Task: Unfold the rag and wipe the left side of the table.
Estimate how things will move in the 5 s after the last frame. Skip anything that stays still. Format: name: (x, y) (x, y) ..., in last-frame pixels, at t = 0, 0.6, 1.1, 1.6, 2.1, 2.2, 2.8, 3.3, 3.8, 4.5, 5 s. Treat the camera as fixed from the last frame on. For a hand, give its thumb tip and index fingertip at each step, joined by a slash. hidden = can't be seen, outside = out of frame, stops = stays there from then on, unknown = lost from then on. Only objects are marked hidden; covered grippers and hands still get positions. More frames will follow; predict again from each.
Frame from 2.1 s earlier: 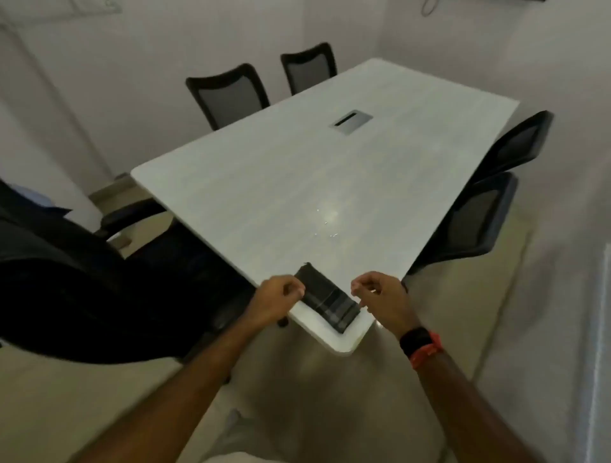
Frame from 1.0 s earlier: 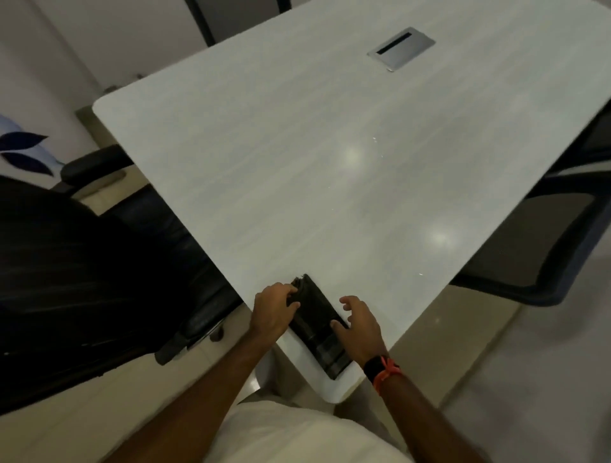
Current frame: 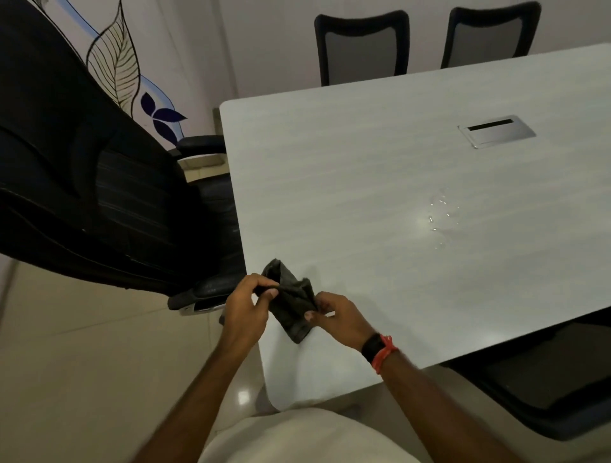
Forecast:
dark gray plaid rag: (289, 301) (318, 307) (324, 284) (335, 319) (337, 331) (329, 320) (324, 294) (324, 286) (308, 322) (343, 304) (374, 289)
left hand: (272, 290)/(277, 288) (279, 274)/(279, 260) (265, 303)/(283, 282) (294, 348)/(305, 338) (288, 403)/(274, 372) (286, 409)/(273, 377) (278, 446)/(273, 391) (277, 433)/(275, 392) (280, 425)/(271, 390) (293, 395)/(267, 366) (300, 363)/(262, 316)
right hand: (305, 313)/(314, 314) (315, 259)/(319, 245) (346, 266)/(345, 252) (366, 311)/(365, 295) (318, 338)/(310, 315) (304, 326)/(302, 301) (292, 305)/(298, 275) (295, 308)/(291, 275) (290, 361)/(271, 323) (325, 332)/(309, 300) (350, 302)/(345, 274)

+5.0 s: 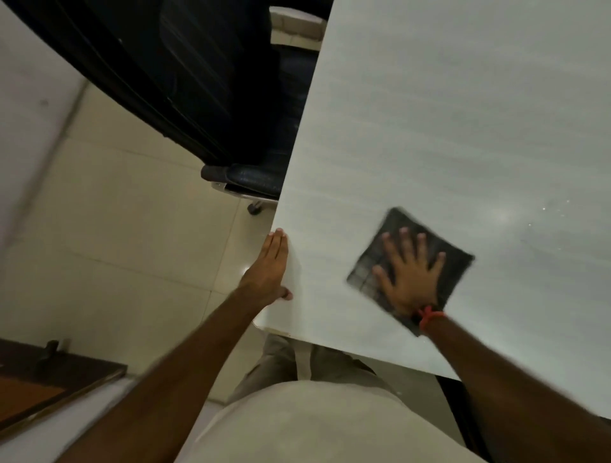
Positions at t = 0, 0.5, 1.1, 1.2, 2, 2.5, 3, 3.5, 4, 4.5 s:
dark gray plaid rag: (410, 269) (434, 245) (430, 191) (393, 195) (404, 157) (378, 118) (401, 150) (423, 178) (383, 201) (332, 171)
left hand: (294, 296)/(279, 233) (305, 287)/(290, 211) (299, 243)/(281, 207) (298, 252)/(296, 219) (295, 226)/(290, 175) (296, 227)/(310, 173) (299, 229)/(307, 169) (301, 232)/(310, 164) (285, 251)/(289, 200) (276, 300)/(278, 273)
right hand: (376, 267)/(387, 236) (399, 236)/(415, 211) (396, 179)/(416, 160) (357, 189)/(374, 165) (378, 132)/(409, 127) (348, 104)/(373, 89) (380, 128)/(408, 122) (399, 154)/(428, 150) (349, 191)/(372, 170) (295, 176)/(306, 147)

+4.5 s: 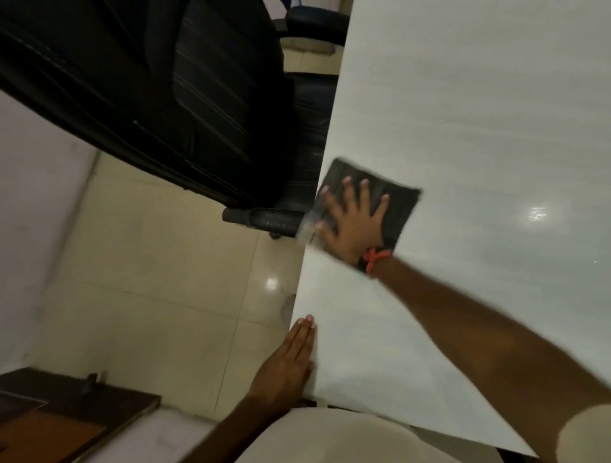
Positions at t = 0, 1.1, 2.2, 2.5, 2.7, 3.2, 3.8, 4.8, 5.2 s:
dark gray plaid rag: (359, 216) (402, 276) (495, 198) (507, 184) (496, 185) (516, 257) (552, 317) (525, 392) (542, 406)
left hand: (308, 365)/(308, 330) (341, 299)/(336, 239) (385, 244)/(386, 172) (385, 241)/(389, 170) (385, 239)/(388, 170) (388, 239)/(390, 171) (386, 245)/(403, 183) (405, 379)/(403, 292) (454, 426)/(438, 339)
right hand: (320, 224)/(329, 191) (361, 279)/(378, 244) (464, 187)/(482, 164) (477, 167)/(500, 149) (465, 176)/(483, 153) (481, 244)/(507, 217) (518, 294)/(552, 276) (485, 368)/(519, 345) (496, 394)/(522, 360)

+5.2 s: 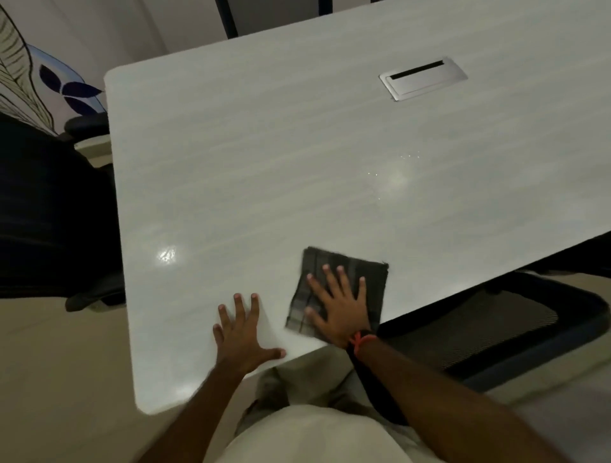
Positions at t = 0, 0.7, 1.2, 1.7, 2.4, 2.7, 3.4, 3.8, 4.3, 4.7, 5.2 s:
dark gray plaid rag: (339, 297) (427, 258) (379, 207) (379, 207) (366, 140) (298, 158) (377, 126) (384, 131) (416, 123) (408, 143) (400, 178)
left hand: (287, 350)/(250, 294) (325, 302)/(290, 257) (329, 274)/(295, 228) (330, 263)/(294, 218) (306, 233)/(263, 197) (306, 232)/(263, 195) (307, 231)/(265, 193) (307, 231)/(266, 192) (306, 232)/(265, 193) (306, 233)/(265, 195) (289, 283)/(250, 262)
right hand: (308, 308)/(313, 274) (391, 261)/(405, 234) (352, 219)/(354, 191) (364, 232)/(349, 206) (333, 138)/(349, 122) (275, 171)/(274, 148) (354, 132)/(360, 114) (361, 139)/(363, 119) (386, 119)/(400, 108) (378, 143)/(390, 128) (368, 184)/(377, 166)

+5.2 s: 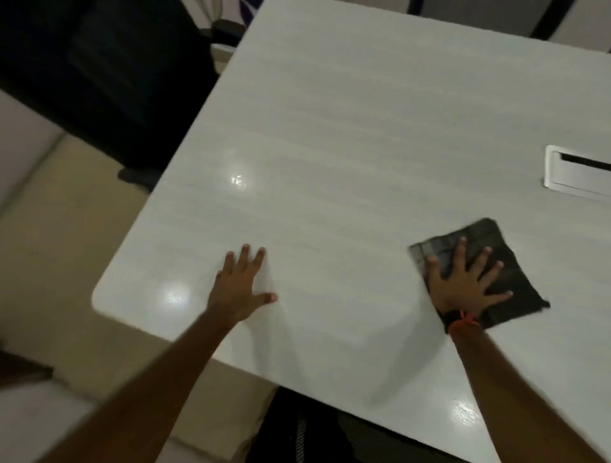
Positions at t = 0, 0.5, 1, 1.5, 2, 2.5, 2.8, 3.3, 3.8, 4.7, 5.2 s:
dark gray plaid rag: (475, 276) (322, 263) (223, 233) (238, 257) (426, 363) (528, 388) (530, 394) (513, 379) (550, 380) outside outside
left hand: (277, 294)/(259, 246) (175, 321)/(133, 288) (132, 323)/(96, 297) (127, 324)/(115, 296) (268, 338)/(271, 298) (369, 377)/(376, 330) (424, 399)/(426, 349) (431, 373)/(432, 330) (445, 360)/(437, 317) (501, 325)/(478, 263) (501, 326)/(485, 249)
right hand: (433, 256)/(461, 244) (286, 278)/(300, 242) (199, 260)/(198, 226) (211, 282)/(216, 243) (384, 333)/(426, 320) (477, 363)/(514, 343) (476, 390)/(499, 352) (463, 378)/(487, 341) (494, 374)/(524, 341) outside (575, 260)/(596, 234)

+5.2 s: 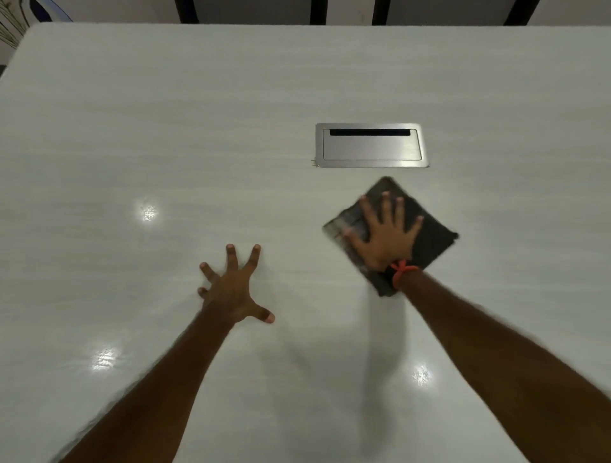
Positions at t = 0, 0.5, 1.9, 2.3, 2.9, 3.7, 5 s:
dark gray plaid rag: (390, 235) (358, 217) (407, 267) (483, 338) (489, 384) (465, 440) (552, 260)
left hand: (277, 321)/(257, 246) (278, 314)/(258, 244) (278, 315)/(258, 243) (277, 316)/(255, 252) (308, 424)/(282, 341) (352, 462)/(326, 376) (421, 339)/(375, 262)
right hand: (346, 231)/(365, 200) (320, 214)/(336, 185) (366, 251)/(392, 229) (437, 312)/(466, 289) (445, 356)/(475, 330) (418, 418)/(448, 379) (510, 253)/(521, 224)

